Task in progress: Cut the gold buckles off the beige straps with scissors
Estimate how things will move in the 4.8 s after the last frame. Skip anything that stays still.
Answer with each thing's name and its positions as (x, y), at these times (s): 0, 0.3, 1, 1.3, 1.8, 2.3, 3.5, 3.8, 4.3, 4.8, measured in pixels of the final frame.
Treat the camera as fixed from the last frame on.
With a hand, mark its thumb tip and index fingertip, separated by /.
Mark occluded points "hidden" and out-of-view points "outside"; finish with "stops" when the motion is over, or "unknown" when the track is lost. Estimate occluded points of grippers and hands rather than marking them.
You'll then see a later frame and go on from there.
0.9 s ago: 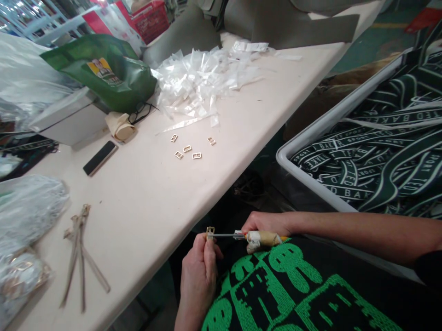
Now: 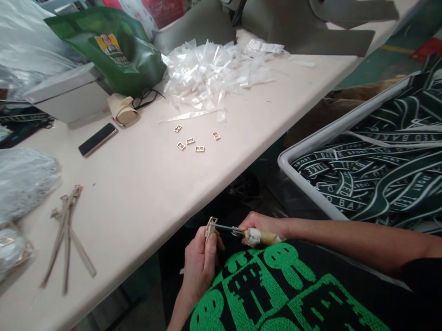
scissors with taped red and yellow handles: (249, 234) (252, 237) (224, 210) (196, 191) (199, 190) hidden (184, 172) (182, 171) (187, 173) (199, 176)
gold buckle: (211, 225) (214, 232) (186, 195) (158, 173) (162, 176) (148, 178) (179, 183) (178, 183) (182, 188) (185, 186)
beige strap: (208, 235) (210, 242) (183, 204) (154, 235) (161, 184) (126, 233) (176, 189) (175, 189) (141, 234) (148, 242)
left hand: (214, 233)/(220, 242) (217, 239)/(218, 259) (188, 201)/(196, 214) (163, 177)/(167, 190) (167, 183)/(168, 199) (151, 181)/(156, 189) (181, 189)/(183, 202) (178, 189)/(179, 204) (183, 194)/(186, 209) (182, 188)/(189, 195)
right hand: (245, 248)/(256, 243) (257, 262)/(264, 245) (220, 220)/(227, 219) (191, 202)/(204, 201) (190, 202)/(207, 200) unknown

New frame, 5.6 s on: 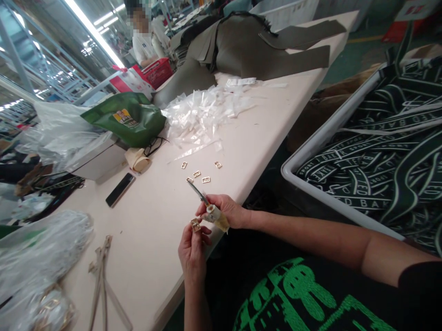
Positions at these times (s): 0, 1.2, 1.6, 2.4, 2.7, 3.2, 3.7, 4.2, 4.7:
scissors with taped red and yellow handles: (210, 208) (211, 217) (209, 218) (229, 239) (231, 245) (241, 244) (243, 256) (245, 254) (249, 265)
gold buckle: (195, 224) (199, 227) (201, 226) (213, 259) (223, 259) (231, 274) (236, 286) (241, 291) (242, 294)
beige strap: (195, 231) (197, 233) (199, 232) (216, 269) (197, 323) (230, 281) (234, 292) (239, 297) (236, 302)
left hand: (198, 226)/(201, 222) (201, 227)/(205, 226) (204, 227)/(204, 224) (209, 265)/(211, 250) (221, 275)/(220, 253) (229, 280)/(233, 274) (235, 285)/(238, 287) (244, 288)/(241, 296) (245, 287)/(240, 299)
right hand: (200, 219)/(200, 214) (202, 229)/(202, 219) (201, 229)/(202, 218) (220, 268)/(221, 267) (223, 272)/(228, 273) (234, 277)/(238, 271) (243, 288)/(240, 274) (241, 284)/(241, 274) (243, 294)/(244, 283)

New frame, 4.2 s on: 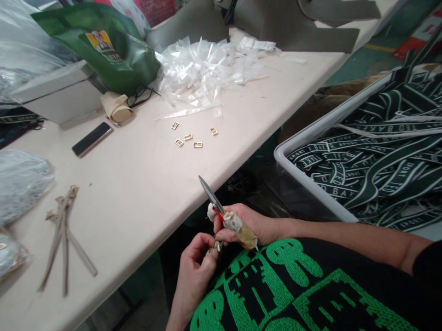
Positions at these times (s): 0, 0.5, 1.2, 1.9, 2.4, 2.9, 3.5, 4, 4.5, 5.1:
scissors with taped red and yellow handles: (227, 216) (229, 225) (228, 217) (227, 223) (226, 231) (222, 235) (223, 232) (223, 231) (223, 220) (225, 236)
gold buckle: (216, 246) (217, 249) (219, 248) (217, 258) (218, 252) (219, 254) (219, 254) (219, 253) (216, 247) (221, 262)
beige strap: (213, 252) (209, 255) (216, 254) (212, 266) (213, 259) (214, 262) (215, 260) (216, 258) (213, 254) (215, 266)
left hand: (219, 245)/(215, 251) (221, 244)/(213, 254) (222, 252)/(218, 254) (218, 265)/(213, 267) (217, 254)/(213, 256) (221, 247)/(215, 254) (220, 248)/(214, 254) (221, 250)/(215, 255) (217, 249)/(212, 253) (221, 257)/(217, 264)
right hand: (218, 240)/(219, 232) (219, 248)/(221, 240) (218, 242)/(220, 239) (220, 254)/(223, 247) (218, 250)/(220, 242) (215, 247)/(223, 245) (221, 265)/(221, 244) (220, 258)/(220, 242) (222, 249)/(218, 233) (220, 273)/(219, 246)

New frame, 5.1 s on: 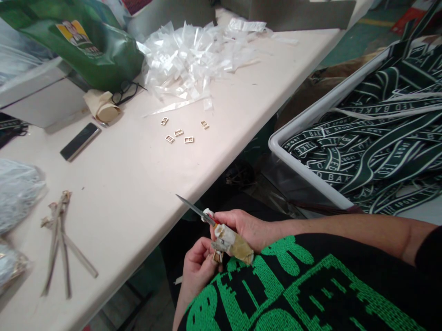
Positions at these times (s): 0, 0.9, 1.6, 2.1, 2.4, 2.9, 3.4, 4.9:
scissors with taped red and yellow handles: (219, 231) hidden (221, 228) (215, 228) (215, 232) (218, 230) (219, 220) (233, 175)
gold buckle: (217, 256) (215, 250) (196, 241) (184, 237) (188, 234) (191, 231) (194, 229) (217, 195)
beige strap: (213, 259) (211, 256) (194, 249) (182, 244) (186, 241) (189, 238) (192, 234) (204, 224)
left hand: (217, 251)/(215, 257) (215, 253)/(212, 250) (194, 244)/(191, 247) (183, 238)/(168, 222) (186, 239)/(166, 223) (189, 234)/(169, 217) (193, 229)/(189, 227) (207, 223)/(204, 219)

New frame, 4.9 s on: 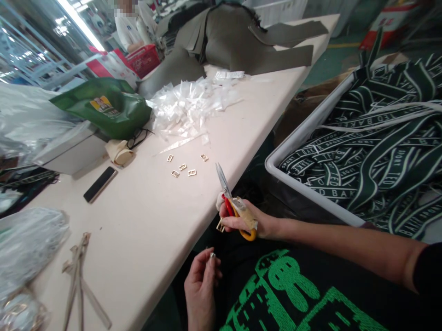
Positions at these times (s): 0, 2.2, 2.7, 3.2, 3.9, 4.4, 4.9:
scissors with taped red and yellow handles: (233, 204) hidden hidden (208, 218) (203, 233) (206, 250) (214, 256)
gold buckle: (221, 225) (191, 170) stops
beige strap with gold buckle: (75, 280) (60, 298) (76, 272) (167, 290) (192, 284) (193, 287) hidden
left hand: (215, 256)/(213, 251) (87, 241)/(80, 244) (86, 240)/(99, 232) (162, 272)/(177, 254) (194, 272)/(200, 263) (190, 268)/(200, 268) unknown

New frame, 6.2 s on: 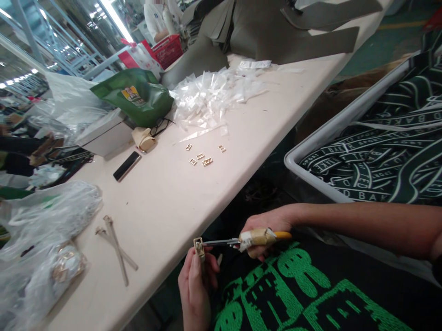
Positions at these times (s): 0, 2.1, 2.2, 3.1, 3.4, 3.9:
scissors with taped red and yellow handles: (247, 239) hidden (226, 238) (231, 245) (233, 243) (238, 242)
beige strap with gold buckle: (202, 257) (188, 261) (177, 255) (183, 259) (188, 258) (175, 270)
left hand: (198, 249)/(210, 252) (162, 262)/(183, 262) (172, 260)/(198, 267) (181, 249)/(199, 272) (183, 250)/(198, 270) (174, 254)/(188, 267)

